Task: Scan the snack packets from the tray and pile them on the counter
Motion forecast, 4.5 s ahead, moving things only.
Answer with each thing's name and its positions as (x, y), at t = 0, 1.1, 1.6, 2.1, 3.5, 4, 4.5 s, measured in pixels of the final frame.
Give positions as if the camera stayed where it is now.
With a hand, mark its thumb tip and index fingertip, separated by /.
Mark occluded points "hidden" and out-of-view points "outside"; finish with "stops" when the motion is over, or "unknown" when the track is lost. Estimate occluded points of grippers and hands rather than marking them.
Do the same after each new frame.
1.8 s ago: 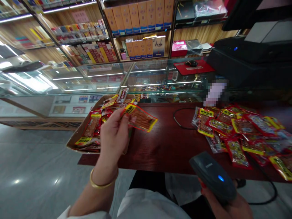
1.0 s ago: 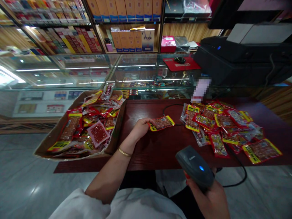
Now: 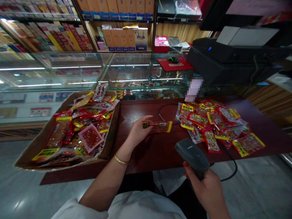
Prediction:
handheld barcode scanner: (193, 157) (216, 171) hidden hidden (182, 159) (181, 159) (183, 161)
narrow yellow-ended snack packet: (157, 127) (199, 117) (211, 115) (225, 112) stops
small square red snack packet: (91, 137) (91, 137) (88, 140) (84, 125) (147, 119) (145, 121) (147, 121)
left hand: (149, 128)/(151, 118) (212, 119)/(216, 109) (81, 142)/(83, 129) (85, 128)/(91, 123) (146, 117)/(143, 113) (149, 118)/(145, 115) (149, 119)/(149, 116)
right hand: (183, 165)/(184, 167) (210, 180)/(205, 181) unknown

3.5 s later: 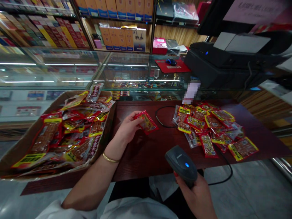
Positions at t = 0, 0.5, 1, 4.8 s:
handheld barcode scanner: (182, 165) (181, 165) (183, 167) (188, 168)
left hand: (145, 120)/(143, 116) (148, 121)/(144, 118) (149, 121)/(149, 118) (89, 133)/(91, 123)

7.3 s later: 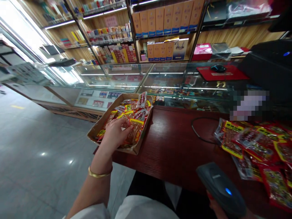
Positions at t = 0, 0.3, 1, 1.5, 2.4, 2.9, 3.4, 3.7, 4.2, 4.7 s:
handheld barcode scanner: hidden hidden (230, 188) (235, 192) (221, 180) (215, 175) (213, 174) (214, 173) (209, 168) (219, 173)
large yellow-edged snack packet: (128, 125) (159, 132) (182, 144) (184, 138) (266, 152) stops
yellow-edged snack packet: hidden hidden hidden (118, 119) (118, 119) (118, 123) (135, 120) (173, 136) (172, 133) (176, 139)
left hand: (132, 127)/(128, 128) (160, 119)/(155, 114) (183, 146)/(195, 138) (191, 139)/(192, 129) (136, 125)/(135, 116) (129, 136)/(130, 117) (130, 123)/(132, 110) (175, 137)/(169, 129) (168, 137)/(172, 131) (168, 158)/(172, 134)

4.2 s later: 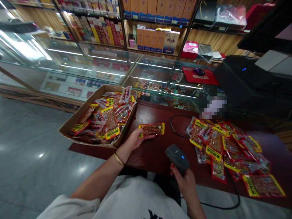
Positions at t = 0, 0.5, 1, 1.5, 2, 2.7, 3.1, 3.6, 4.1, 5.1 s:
handheld barcode scanner: (177, 158) (183, 162) (184, 159) (188, 165) (190, 169) (199, 174) (210, 183) (186, 164) (188, 167) (185, 170)
yellow-edged snack packet: (152, 130) (155, 135) (159, 133) (154, 136) (160, 137) (174, 142) (198, 131) (221, 139) stops
yellow-edged snack packet: (111, 123) (111, 123) (111, 123) (111, 123) (111, 123) (111, 123) (111, 123) (109, 123) (100, 107) (151, 140)
left hand: (147, 134)/(151, 129) (147, 152)/(152, 131) (154, 140)/(158, 133) (154, 140)/(158, 132) (159, 142)/(165, 134) (174, 144)/(180, 134) (199, 136)/(204, 130) (113, 122)/(101, 110) (113, 113)/(96, 93) (151, 142)/(159, 124)
right hand: (172, 165)/(172, 171) (176, 169)/(176, 172) (177, 166)/(177, 165) (184, 174)/(183, 170) (188, 178)/(186, 173) (195, 183)/(192, 177) (198, 189)/(198, 189) (179, 175)/(181, 171) (183, 175)/(185, 170) (182, 180)/(181, 173)

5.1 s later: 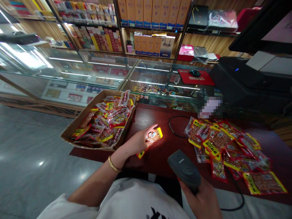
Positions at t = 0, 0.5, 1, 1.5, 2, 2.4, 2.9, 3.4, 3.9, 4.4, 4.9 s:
handheld barcode scanner: (184, 170) (190, 172) (217, 186) (201, 176) (189, 168) (187, 167) (188, 169) (183, 165) (181, 161) (187, 164) (184, 163)
yellow-edged snack packet: (150, 141) (161, 143) (233, 142) stops
slim clear snack packet: hidden (120, 114) (120, 114) (115, 115) (120, 108) (154, 140) (155, 141) (156, 142) (157, 142) (172, 134) (181, 127)
left hand: (150, 143)/(158, 125) (162, 144)/(168, 126) unknown
right hand: (182, 180)/(180, 173) (191, 181)/(188, 174) (208, 192)/(205, 192) unknown

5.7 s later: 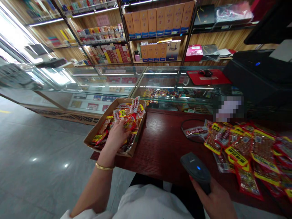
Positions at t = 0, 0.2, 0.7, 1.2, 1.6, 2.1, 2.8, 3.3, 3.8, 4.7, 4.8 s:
handheld barcode scanner: (196, 170) (200, 171) (202, 173) (195, 175) (193, 175) (216, 181) (223, 185) (194, 169) (199, 173) (193, 177) (195, 177)
small red and green snack packet: (130, 123) (144, 122) (170, 145) (161, 137) (162, 137) (194, 140) hidden hidden hidden hidden hidden
narrow yellow-ended snack packet: hidden hidden (131, 123) (131, 123) (131, 123) (131, 123) (131, 123) (131, 123) (128, 123) (170, 139) (170, 139)
left hand: (130, 131)/(127, 123) (146, 133)/(144, 124) (166, 149)/(166, 144) (164, 131)/(161, 131) (164, 132)/(161, 131) (191, 135)/(191, 132) (210, 140)/(211, 134) (127, 128)/(131, 120) (126, 128)/(126, 124) (167, 141)/(171, 140) (167, 141)/(170, 139)
right hand: (193, 179)/(194, 175) (196, 178)/(197, 175) (199, 181)/(198, 176) (194, 186)/(192, 181) (193, 185)/(190, 181) (214, 190)/(209, 183) (217, 191)/(215, 188) (192, 178)/(192, 175) (195, 181)/(196, 179) (194, 188)/(191, 181) (195, 189)/(192, 182)

